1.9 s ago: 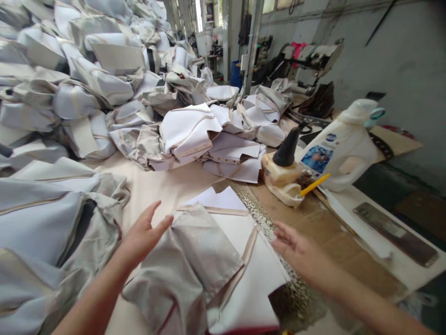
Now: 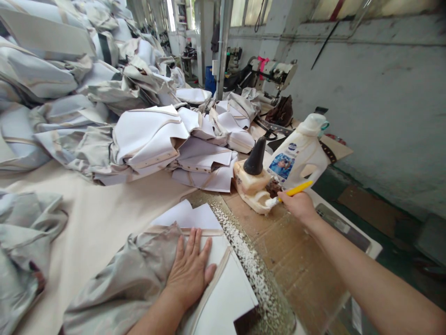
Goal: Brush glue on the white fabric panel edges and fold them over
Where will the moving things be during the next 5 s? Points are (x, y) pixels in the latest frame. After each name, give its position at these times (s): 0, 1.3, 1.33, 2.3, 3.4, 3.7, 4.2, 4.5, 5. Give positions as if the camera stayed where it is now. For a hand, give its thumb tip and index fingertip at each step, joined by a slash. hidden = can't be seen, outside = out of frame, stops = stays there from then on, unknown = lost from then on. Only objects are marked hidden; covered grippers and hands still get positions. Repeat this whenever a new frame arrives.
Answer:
yellow-handled glue brush: (291, 192) (242, 210) (238, 209) (228, 197) (242, 218) (252, 227) (252, 242) (264, 249) (290, 323)
white fabric bag with grey lining: (171, 279) (160, 295) stops
left hand: (212, 264)/(211, 242) (211, 248)/(213, 235) (211, 248)/(213, 235) (211, 250)/(211, 237) (211, 250)/(211, 237) (223, 273)/(223, 263) (229, 287)/(229, 268) (245, 331)/(240, 298) (246, 332)/(242, 294)
right hand: (279, 193)/(281, 200) (227, 212)/(229, 217) (222, 212)/(224, 217) (214, 198)/(214, 204) (224, 222)/(226, 228) (233, 232)/(237, 240) (235, 243)/(240, 253) (244, 251)/(248, 263) (266, 312)/(271, 333)

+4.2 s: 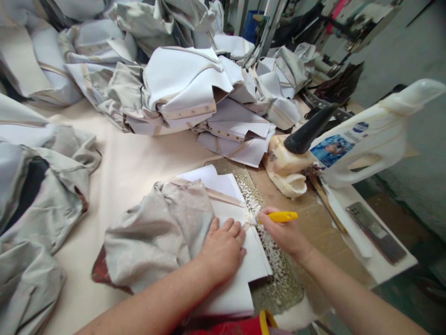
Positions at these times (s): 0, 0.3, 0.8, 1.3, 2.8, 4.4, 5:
yellow-handled glue brush: (275, 218) (289, 228) (303, 297) (315, 296) (254, 176) (324, 194) (230, 157)
white fabric bag with grey lining: (185, 240) (185, 240) (185, 240) (185, 240) (185, 240) (196, 239) (195, 229)
left hand: (247, 250)/(247, 235) (260, 289)/(257, 262) (259, 289)/(257, 259) (257, 286)/(257, 259) (256, 288)/(255, 258) (229, 295)/(222, 289) (222, 210)/(216, 191)
right hand: (261, 215)/(264, 225) (272, 224)/(273, 236) (284, 280)/(285, 297) (287, 280)/(289, 296) (244, 175)/(243, 183) (301, 183)/(296, 188) (221, 157)/(221, 163)

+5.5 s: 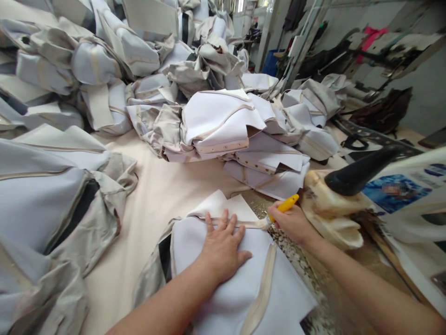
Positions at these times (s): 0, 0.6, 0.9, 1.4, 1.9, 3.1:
yellow-handled glue brush: (283, 207) (285, 208) (287, 216) (304, 235) (290, 219) (316, 259)
right hand: (269, 209)/(271, 218) (271, 210)/(273, 219) (272, 214)/(273, 223) (287, 232)/(293, 245) (276, 216)/(276, 225) (298, 255)/(302, 268)

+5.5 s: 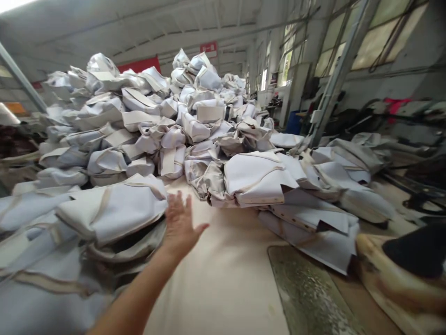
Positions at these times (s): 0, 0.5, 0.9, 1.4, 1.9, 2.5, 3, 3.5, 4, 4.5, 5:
yellow-handled glue brush: hidden hidden outside outside outside outside outside outside (360, 289) (355, 285) (350, 278)
white fabric bag with grey lining: (251, 177) (252, 168) (260, 227) outside outside outside outside outside outside stops
left hand: (203, 221)/(188, 196) (246, 182)/(244, 173) unknown

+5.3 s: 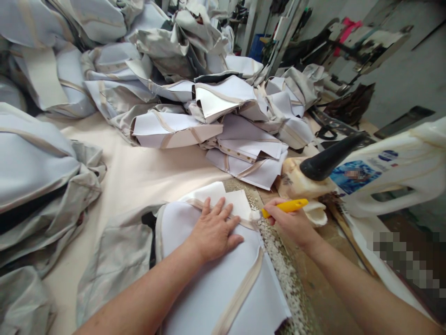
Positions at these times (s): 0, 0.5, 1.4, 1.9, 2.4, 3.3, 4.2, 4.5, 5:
yellow-handled glue brush: (282, 207) (294, 226) (306, 265) (303, 266) outside (305, 270) (260, 182) (287, 192) (405, 250)
white fabric bag with grey lining: (193, 263) (193, 263) (193, 263) (193, 263) (193, 263) (193, 263) (193, 263) (200, 260) (224, 197)
left hand: (244, 239)/(242, 222) (252, 252)/(251, 238) (269, 299)/(268, 273) (267, 303)/(268, 277) (267, 303)/(268, 277) (268, 305)/(268, 279) (230, 239)/(233, 219) (199, 212)/(193, 204) (177, 252)/(147, 193)
right hand: (267, 210)/(268, 219) (274, 220)/(274, 230) (289, 255)/(292, 270) (286, 256)/(289, 272) (315, 321)/outside (292, 264)/(285, 268) (253, 180)/(250, 186) (274, 184)/(270, 192) (377, 228)/(361, 228)

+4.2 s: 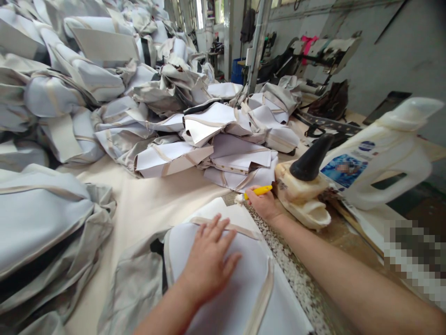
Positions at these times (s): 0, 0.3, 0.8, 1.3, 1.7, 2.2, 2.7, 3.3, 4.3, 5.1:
yellow-handled glue brush: (255, 193) (279, 199) (392, 238) (362, 245) (277, 216) (264, 206) (259, 198) (278, 222) (299, 239) (307, 251)
white fabric bag with grey lining: (209, 279) (213, 283) (201, 228) outside (217, 302) (219, 287) stops
left hand: (233, 254)/(235, 233) (203, 231)/(198, 224) (163, 263)/(143, 225) outside (245, 264)/(242, 236) (257, 250)/(247, 233) (255, 248)/(247, 232) (255, 249)/(249, 232) (260, 258)/(258, 245) unknown
right hand: (248, 191)/(247, 197) (266, 193)/(265, 201) (360, 221)/(350, 223) (337, 229)/(332, 236) (266, 213)/(266, 222) (255, 204)/(257, 213) (250, 199)/(252, 208) (267, 222)/(270, 231) (283, 235)/(288, 246) (293, 248)/(297, 259)

